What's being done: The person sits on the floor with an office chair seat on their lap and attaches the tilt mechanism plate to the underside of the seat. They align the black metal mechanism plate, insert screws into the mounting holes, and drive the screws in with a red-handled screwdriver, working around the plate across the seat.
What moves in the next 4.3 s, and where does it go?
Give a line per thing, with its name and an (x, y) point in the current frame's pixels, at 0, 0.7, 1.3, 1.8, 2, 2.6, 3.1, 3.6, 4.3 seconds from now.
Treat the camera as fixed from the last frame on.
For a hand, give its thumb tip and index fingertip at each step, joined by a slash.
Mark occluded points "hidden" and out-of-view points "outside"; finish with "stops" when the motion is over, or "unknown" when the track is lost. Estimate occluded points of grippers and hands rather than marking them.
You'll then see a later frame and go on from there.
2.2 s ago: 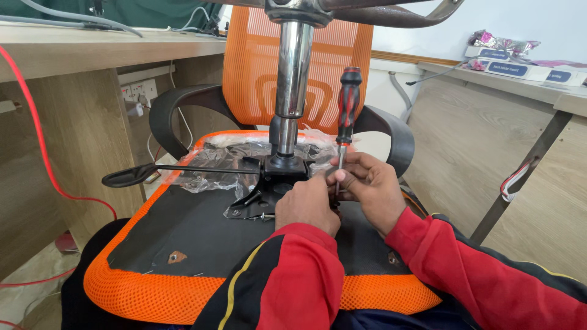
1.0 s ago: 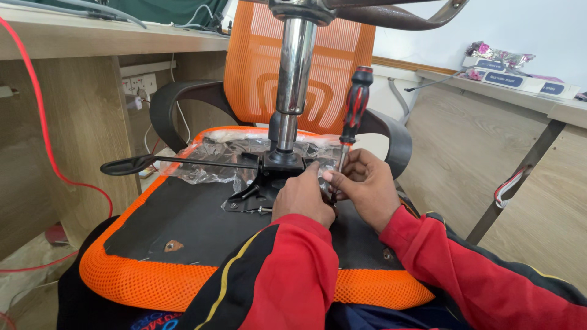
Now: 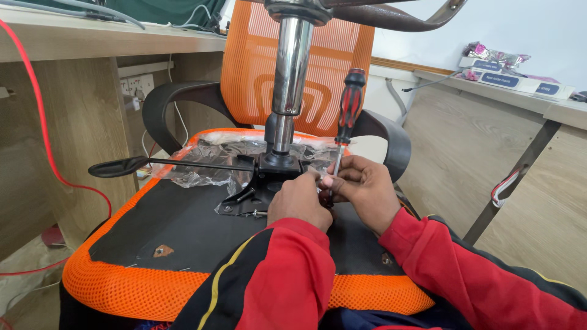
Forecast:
left hand: (319, 211)/(320, 187) (320, 207)/(316, 188) (319, 208)/(316, 192) (323, 214)/(317, 184) (336, 215)/(317, 185) (340, 210)/(319, 180) (338, 212)/(318, 181) (337, 210)/(316, 181) (317, 210)/(315, 179)

